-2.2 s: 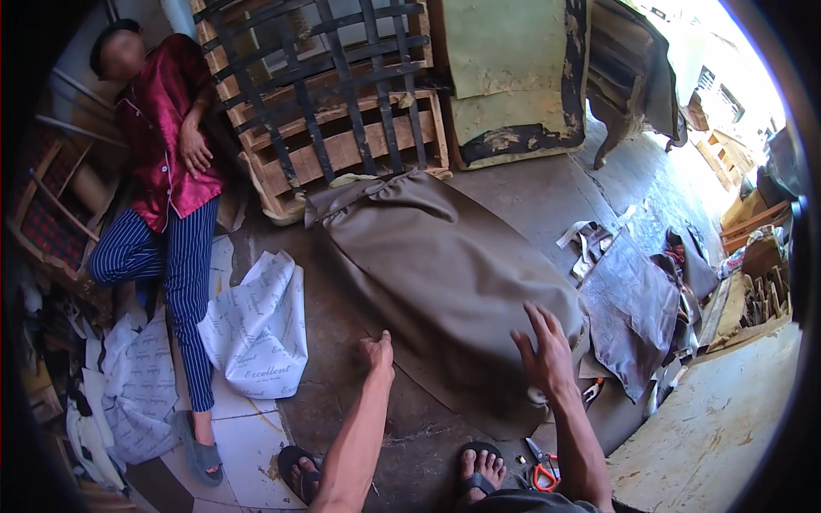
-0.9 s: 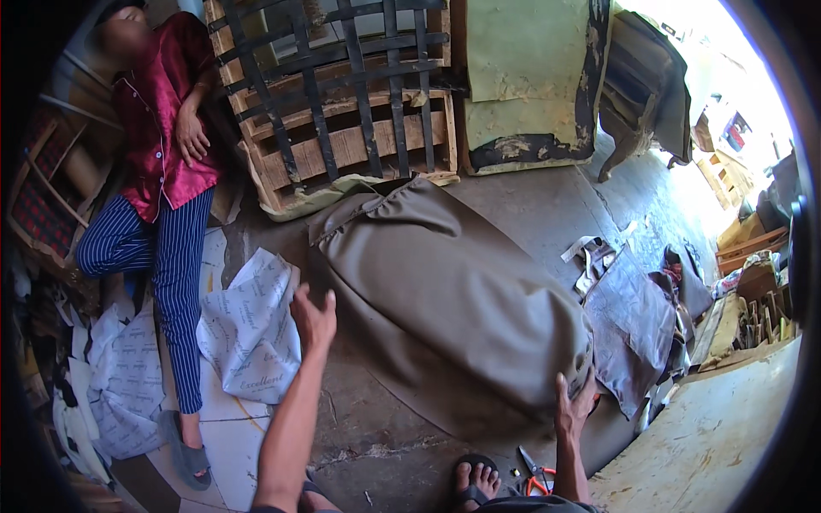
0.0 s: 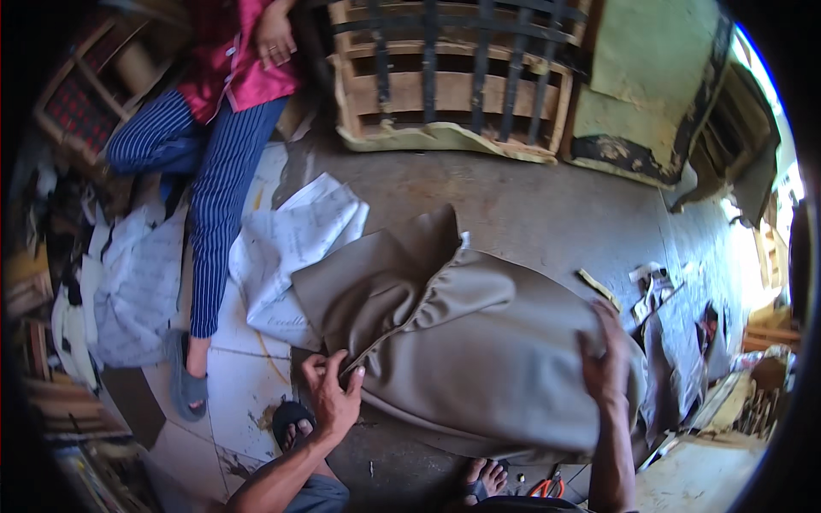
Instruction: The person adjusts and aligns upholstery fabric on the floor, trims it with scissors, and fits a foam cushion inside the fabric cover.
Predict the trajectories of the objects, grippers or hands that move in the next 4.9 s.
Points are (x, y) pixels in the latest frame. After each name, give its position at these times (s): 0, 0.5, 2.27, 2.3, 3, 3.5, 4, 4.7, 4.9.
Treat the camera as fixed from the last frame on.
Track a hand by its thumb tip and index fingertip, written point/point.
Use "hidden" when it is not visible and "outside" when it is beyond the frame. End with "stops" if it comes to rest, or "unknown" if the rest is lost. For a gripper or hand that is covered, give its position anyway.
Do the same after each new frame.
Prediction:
brown faux-leather upholstery cover: (475, 340) (455, 363) (422, 356) (425, 357) (419, 366) (432, 365) (427, 365) (445, 366) (452, 362)
left hand: (358, 370)/(340, 350) (341, 386)/(337, 380) (313, 360)/(299, 346) (321, 367)/(308, 355) (362, 395)/(350, 386) (359, 399)/(354, 384) (353, 383)/(353, 391) (387, 351)/(355, 323) (393, 352)/(349, 326)
right hand: (580, 342)/(590, 309) (410, 292)/(404, 289) (429, 240)/(425, 225) (432, 239)/(427, 225) (415, 314)/(400, 298) (398, 319)/(408, 303) (361, 289)/(402, 274) (363, 268)/(405, 262) (349, 252)/(388, 252)

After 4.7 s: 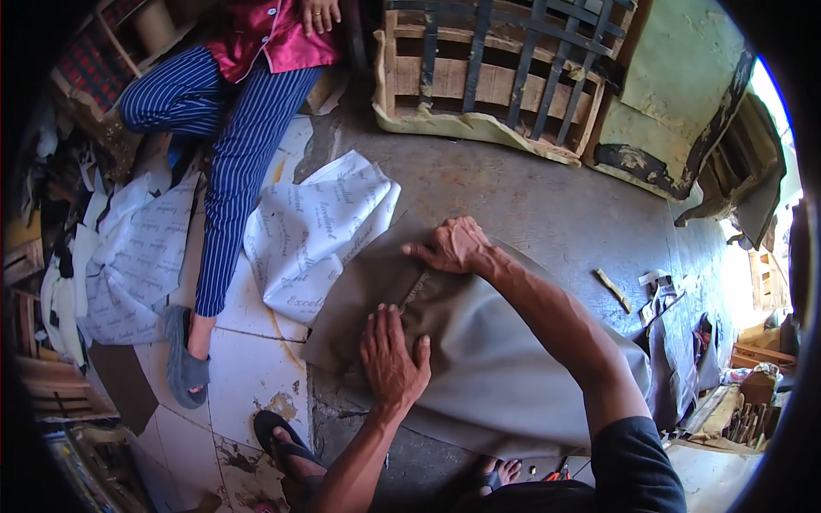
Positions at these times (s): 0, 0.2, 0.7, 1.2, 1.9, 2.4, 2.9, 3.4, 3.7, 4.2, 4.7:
brown faux-leather upholstery cover: (481, 353) (486, 349) (537, 352) (548, 372) (542, 366) (530, 368) (545, 370) (544, 348) (540, 337) (573, 342) (564, 338)
left hand: (422, 335)/(391, 303) (427, 336)/(383, 306) (407, 331)/(369, 303) (388, 305)/(355, 281) (377, 290)/(360, 287) (370, 280)/(361, 285) (360, 287)/(352, 287) (389, 246)/(375, 250) (343, 274)/(337, 277) (344, 239)/(359, 248) (476, 379)/(487, 361)
right hand: (404, 246)/(443, 245) (388, 229)/(424, 233) (470, 319)/(476, 288) (643, 389)/(643, 394) (643, 386)/(639, 392) (640, 401)/(627, 416) (632, 419)/(621, 423) (637, 395)/(632, 400) (615, 422)/(615, 421) (673, 403)/(666, 399) (590, 421)/(603, 414)

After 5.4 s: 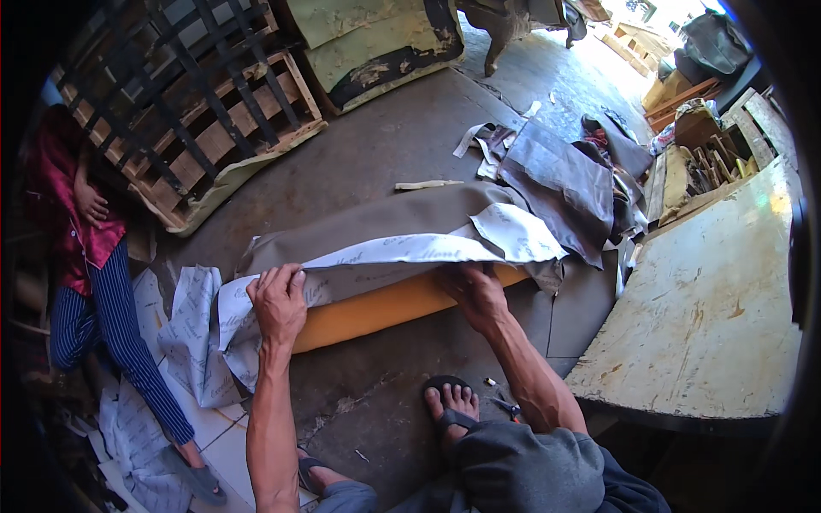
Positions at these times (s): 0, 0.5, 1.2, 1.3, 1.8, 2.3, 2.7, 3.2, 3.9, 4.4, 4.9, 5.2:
brown faux-leather upholstery cover: (385, 241) (407, 231) (397, 242) (390, 232) (340, 86) (374, 229) (387, 238) (397, 240) (392, 248) (362, 248) (372, 250) (384, 269)
orange foam cushion: (391, 307) (394, 299) (412, 292) (412, 292) (412, 292) (412, 292) hidden hidden hidden hidden hidden hidden
left hand: (300, 270)/(298, 266) (291, 256)/(290, 252) (239, 329)/(236, 321) (203, 302)/(205, 294) (124, 231)/(129, 221) (221, 333)/(224, 324) (236, 356)/(239, 349) (245, 365)/(248, 353) (216, 344)/(231, 334) (236, 357)/(232, 360) (314, 314)/(305, 299) (333, 395)/(338, 384)
right hand: (462, 260)/(464, 247) (485, 256)/(488, 257) (564, 203)/(558, 195) (565, 172)/(556, 167) (592, 92)/(580, 80) (558, 233)/(551, 219) (557, 264)/(553, 252) (554, 271)/(548, 259) (548, 252)/(544, 253) (554, 260)/(559, 267) (478, 273)/(469, 246) (491, 318)/(485, 309)

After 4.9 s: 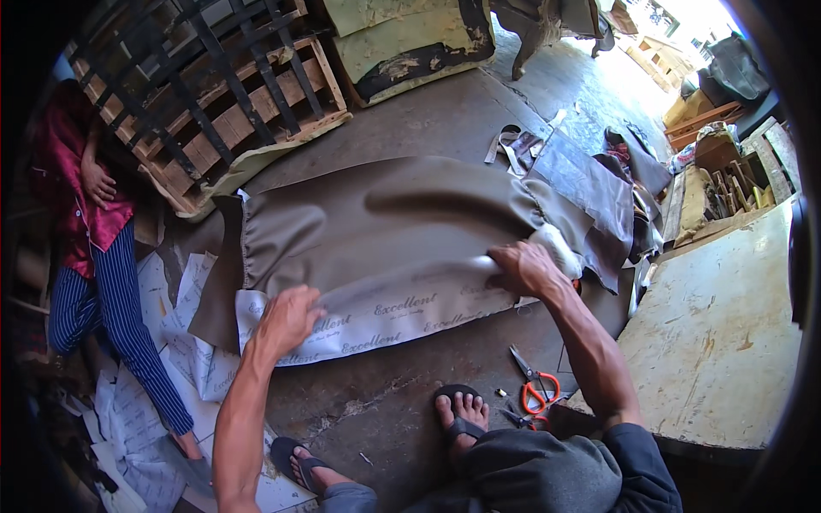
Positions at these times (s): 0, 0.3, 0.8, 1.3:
brown faux-leather upholstery cover: (391, 254) (399, 272) (406, 266) (414, 264)
left hand: (326, 316)/(318, 300) (339, 397)/(345, 387) (368, 350)/(364, 328) (360, 349)/(355, 304)
right hand: (496, 284)/(489, 255) (504, 329)/(498, 320) (504, 322)/(512, 305) (563, 289)/(567, 287)

